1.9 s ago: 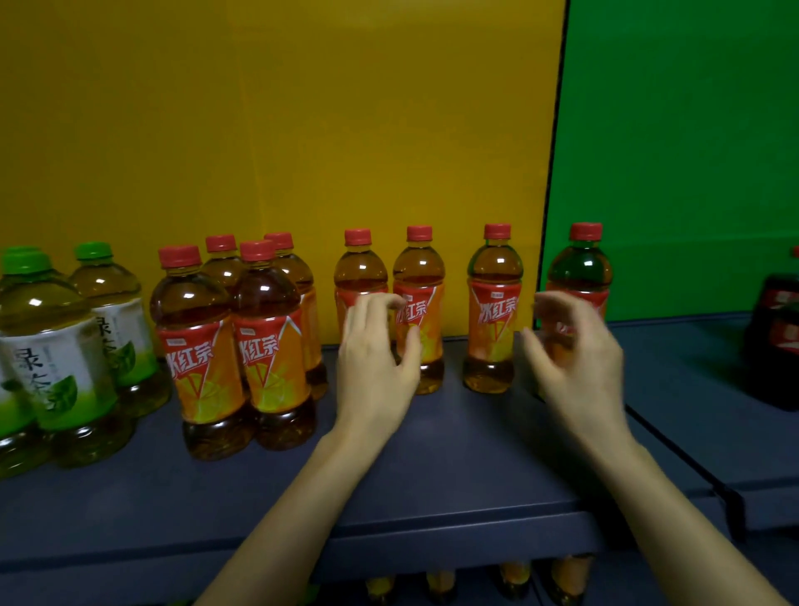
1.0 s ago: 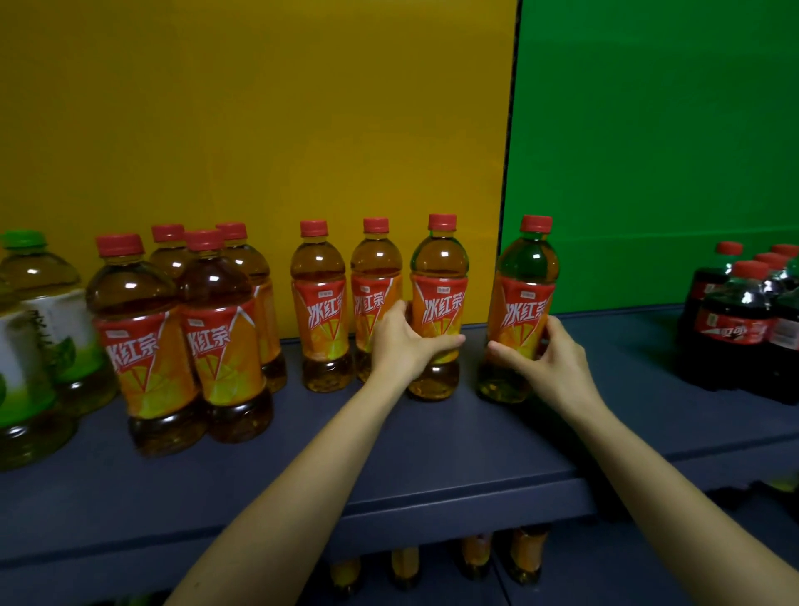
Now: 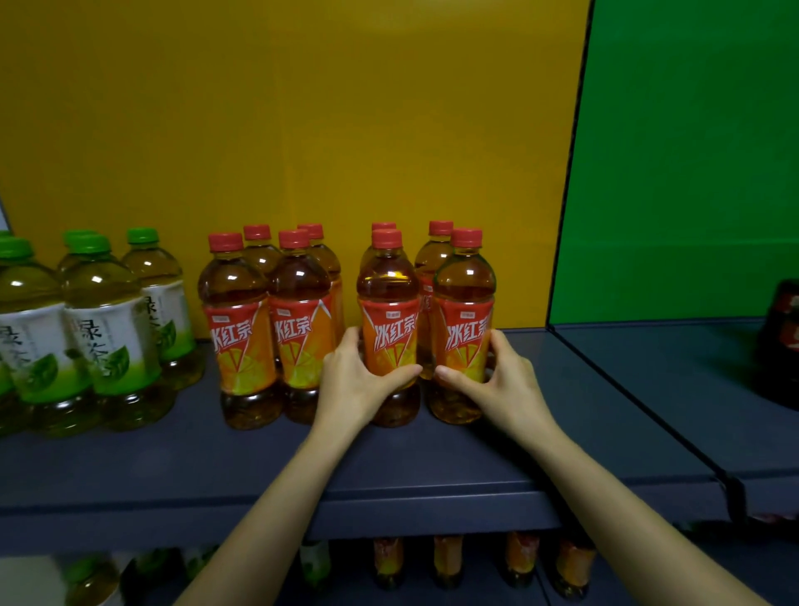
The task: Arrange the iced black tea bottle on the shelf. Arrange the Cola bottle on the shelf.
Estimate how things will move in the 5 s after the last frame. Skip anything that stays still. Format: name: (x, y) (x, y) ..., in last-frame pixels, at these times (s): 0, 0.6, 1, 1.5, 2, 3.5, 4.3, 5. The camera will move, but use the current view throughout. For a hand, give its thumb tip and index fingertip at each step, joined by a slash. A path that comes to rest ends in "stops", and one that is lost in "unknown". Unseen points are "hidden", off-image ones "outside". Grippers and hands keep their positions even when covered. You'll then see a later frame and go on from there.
iced black tea bottle: (390, 327) (391, 328) (405, 341) stops
iced black tea bottle: (461, 326) (455, 324) (657, 323) stops
red-capped cola bottle: (784, 346) (784, 346) (784, 346) (784, 346) (784, 346) (662, 315) (681, 292) (681, 292)
red-capped cola bottle: outside outside outside outside outside (720, 314) (714, 300) (714, 300)
left hand: (421, 363)/(377, 327) (418, 367)/(363, 320) (494, 388)/(479, 379) outside outside (706, 346)/(652, 315) (773, 312)/(764, 294) outside
right hand: (433, 369)/(461, 329) (434, 374)/(460, 332) (644, 399)/(633, 376) outside outside (709, 337)/(728, 318) outside outside

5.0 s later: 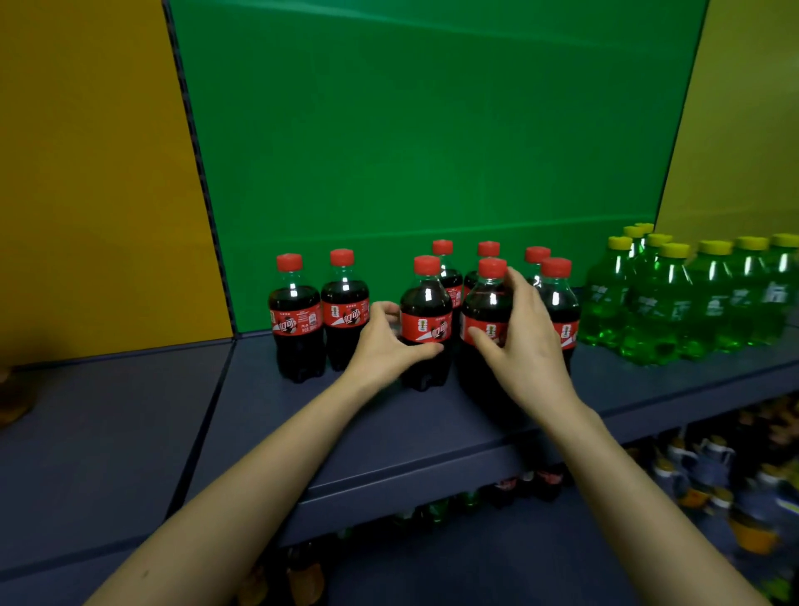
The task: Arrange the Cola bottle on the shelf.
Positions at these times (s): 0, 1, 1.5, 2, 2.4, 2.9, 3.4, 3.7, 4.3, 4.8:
red-capped cola bottle: (426, 324) (368, 331) (303, 345) stops
red-capped cola bottle: (488, 329) (452, 331) (370, 329) (359, 337) stops
red-capped cola bottle: (448, 284) (448, 284) (448, 284) (448, 284) (448, 284) (448, 284) (440, 295) (436, 299) (401, 307) (401, 304)
red-capped cola bottle: (478, 277) (478, 277) (478, 277) (478, 277) (478, 277) (478, 277) (494, 295) (494, 296) (464, 300) (471, 298)
left hand: (441, 345)/(404, 309) (391, 366)/(359, 320) (330, 382)/(294, 336) (319, 388)/(286, 339) (322, 380)/(275, 329) (450, 361)/(445, 346) (456, 326)/(419, 298) (460, 329)/(428, 306) (422, 335)/(383, 316) (419, 336)/(378, 316)
right hand: (469, 325)/(504, 262) (421, 358)/(449, 320) (343, 364)/(368, 317) (334, 375)/(359, 322) (339, 371)/(366, 326) (475, 344)/(494, 303) (479, 325)/(500, 293) (465, 326)/(485, 298) (433, 334)/(448, 305) (440, 328)/(453, 295)

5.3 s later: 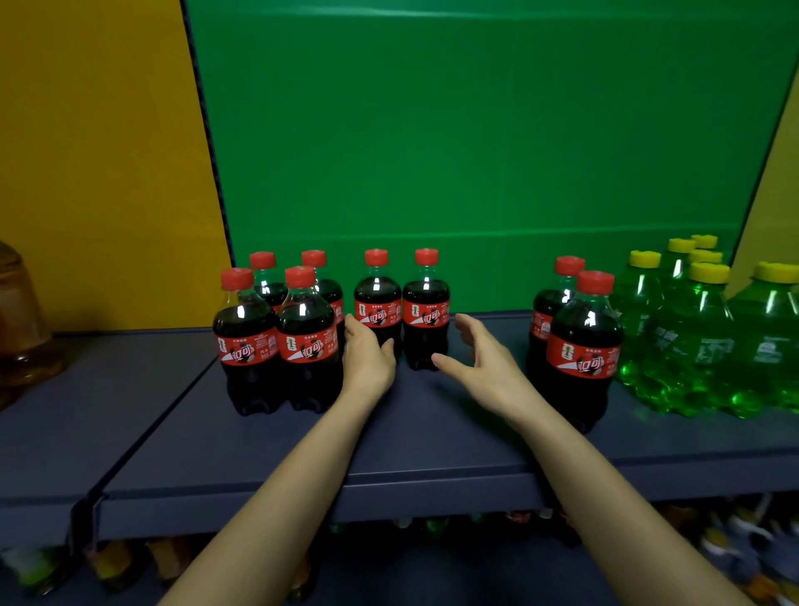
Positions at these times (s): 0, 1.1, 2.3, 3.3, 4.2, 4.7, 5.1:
red-capped cola bottle: (552, 317) (546, 319) (423, 340) (393, 342) (387, 344) (378, 341) (377, 340)
red-capped cola bottle: (582, 352) (577, 358) (495, 342) (460, 343) (451, 342) (435, 337) (436, 335)
left hand: (389, 339)/(358, 318) (550, 350)/(523, 300) (441, 377)/(404, 332) (419, 381)/(374, 316) (416, 385)/(376, 338) (403, 373)/(348, 338) (389, 377)/(351, 345)
right hand: (430, 353)/(453, 307) (558, 393)/(594, 339) (474, 380)/(502, 328) (443, 382)/(465, 326) (434, 380)/(457, 327) (411, 374)/(445, 331) (420, 370)/(451, 334)

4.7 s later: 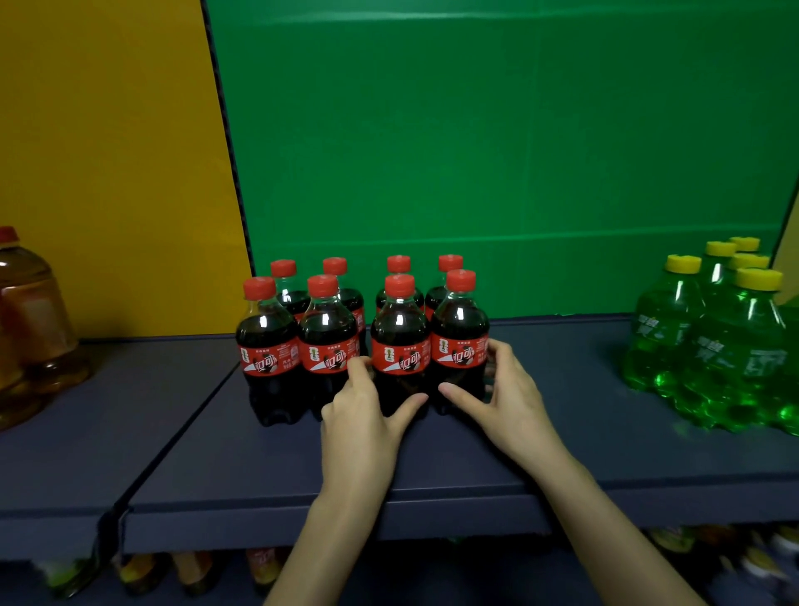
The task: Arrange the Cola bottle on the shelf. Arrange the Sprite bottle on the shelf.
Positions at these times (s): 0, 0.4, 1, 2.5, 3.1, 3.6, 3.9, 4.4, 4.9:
green Sprite bottle: (663, 324) (663, 324) (663, 324) (554, 313) (551, 309) (596, 294) stops
green Sprite bottle: (732, 350) (732, 350) (732, 350) (601, 313) (595, 308) (587, 297) stops
green Sprite bottle: (737, 282) (737, 282) (737, 282) (737, 282) (737, 282) (737, 282) (722, 320) (693, 331) (681, 332)
green Sprite bottle: outside outside outside outside outside outside outside (756, 339) (745, 350)
left hand: (429, 384)/(372, 347) (415, 389)/(374, 355) (641, 378)/(632, 365) (579, 347)/(536, 319) (581, 342)/(530, 314) (717, 351)/(689, 317) (743, 354)/(689, 309) (730, 361)/(657, 320) (708, 376)/(649, 325)
right hand: (437, 385)/(470, 339) (446, 381)/(477, 342) (735, 373)/(747, 359) (597, 349)/(612, 318) (592, 344)/(611, 309) outside outside (748, 379)/(786, 339) (744, 392)/(753, 344)

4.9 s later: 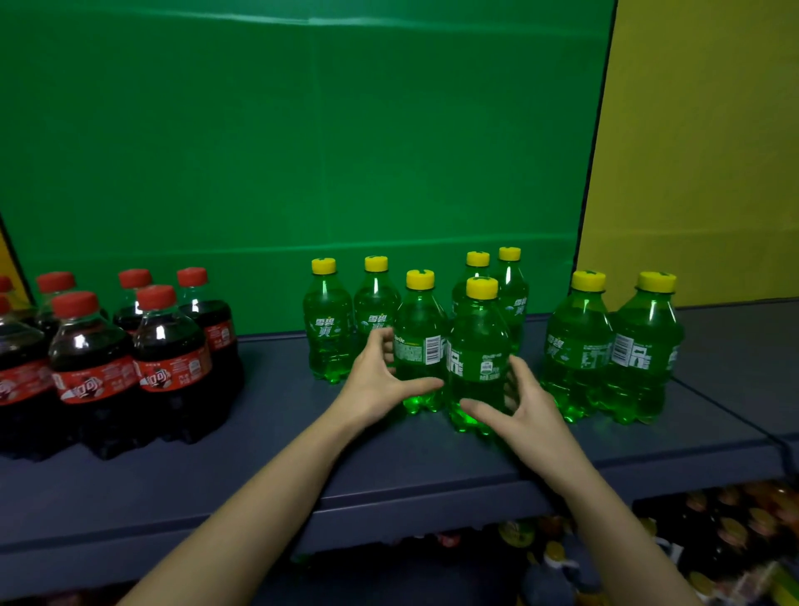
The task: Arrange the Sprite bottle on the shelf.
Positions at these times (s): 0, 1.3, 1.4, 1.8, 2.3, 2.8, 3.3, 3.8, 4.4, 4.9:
green Sprite bottle: (419, 342) (321, 354) (318, 356) (320, 352) (326, 350) stops
green Sprite bottle: (478, 357) (397, 348) (397, 349) (396, 347) (387, 346) stops
green Sprite bottle: (468, 287) (468, 287) (468, 287) (468, 287) (468, 287) (468, 287) (477, 311) (458, 312) (447, 314) (460, 312)
green Sprite bottle: (511, 299) (511, 299) (511, 299) (511, 299) (511, 299) (511, 299) (517, 300) (505, 304) (496, 311) (498, 311)
left hand: (440, 386)/(405, 335) (338, 401)/(322, 343) (348, 402)/(324, 336) (344, 393)/(318, 345) (335, 394)/(325, 352) (401, 379)/(397, 366) (494, 346)/(441, 312) (472, 341)/(435, 329) (460, 340)/(416, 323) (468, 338)/(413, 324)
right hand: (452, 401)/(487, 352) (372, 387)/(401, 356) (374, 387)/(400, 353) (380, 390)/(407, 341) (371, 391)/(402, 337) (495, 348)/(520, 315) (494, 330)/(523, 304) (478, 331)/(507, 305) (470, 340)/(496, 314) (485, 341)/(502, 312)

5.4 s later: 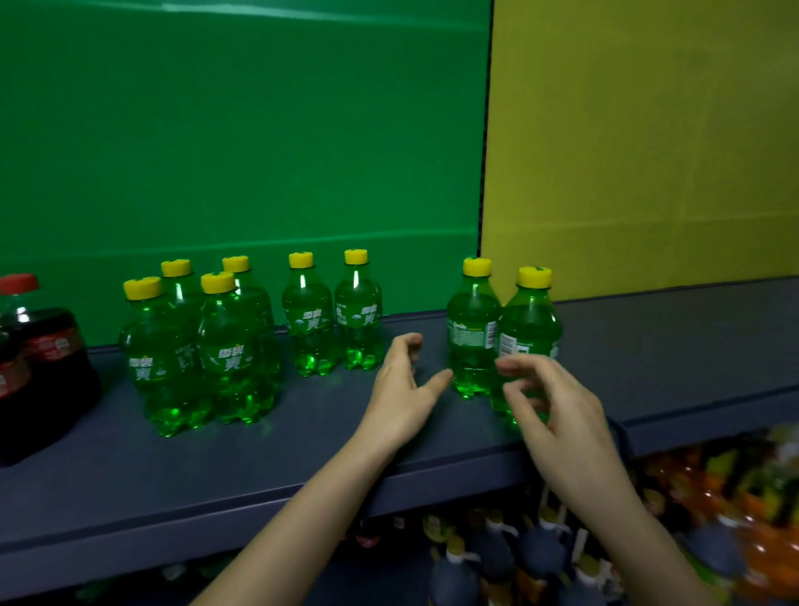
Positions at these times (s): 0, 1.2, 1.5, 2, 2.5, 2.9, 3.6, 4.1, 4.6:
green Sprite bottle: (473, 327) (382, 338) (343, 347) (319, 347) (317, 346) (314, 346) stops
green Sprite bottle: (528, 340) (464, 334) (424, 330) (387, 339) (382, 342) (379, 340) (371, 334) (379, 333) (389, 334)
left hand: (450, 370)/(428, 337) (424, 372)/(366, 333) (364, 393)/(355, 343) (341, 388)/(307, 342) (334, 390)/(296, 343) (344, 386)/(288, 335) (332, 382)/(276, 345) (220, 372)/(125, 332) (119, 310)/(178, 312)
right hand: (503, 382)/(493, 362) (442, 372)/(486, 332) (403, 365)/(453, 323) (355, 375)/(404, 341) (356, 392)/(379, 351) (368, 386)/(389, 337) (350, 374)/(391, 330) (340, 374)/(389, 307) (333, 353)/(364, 303)

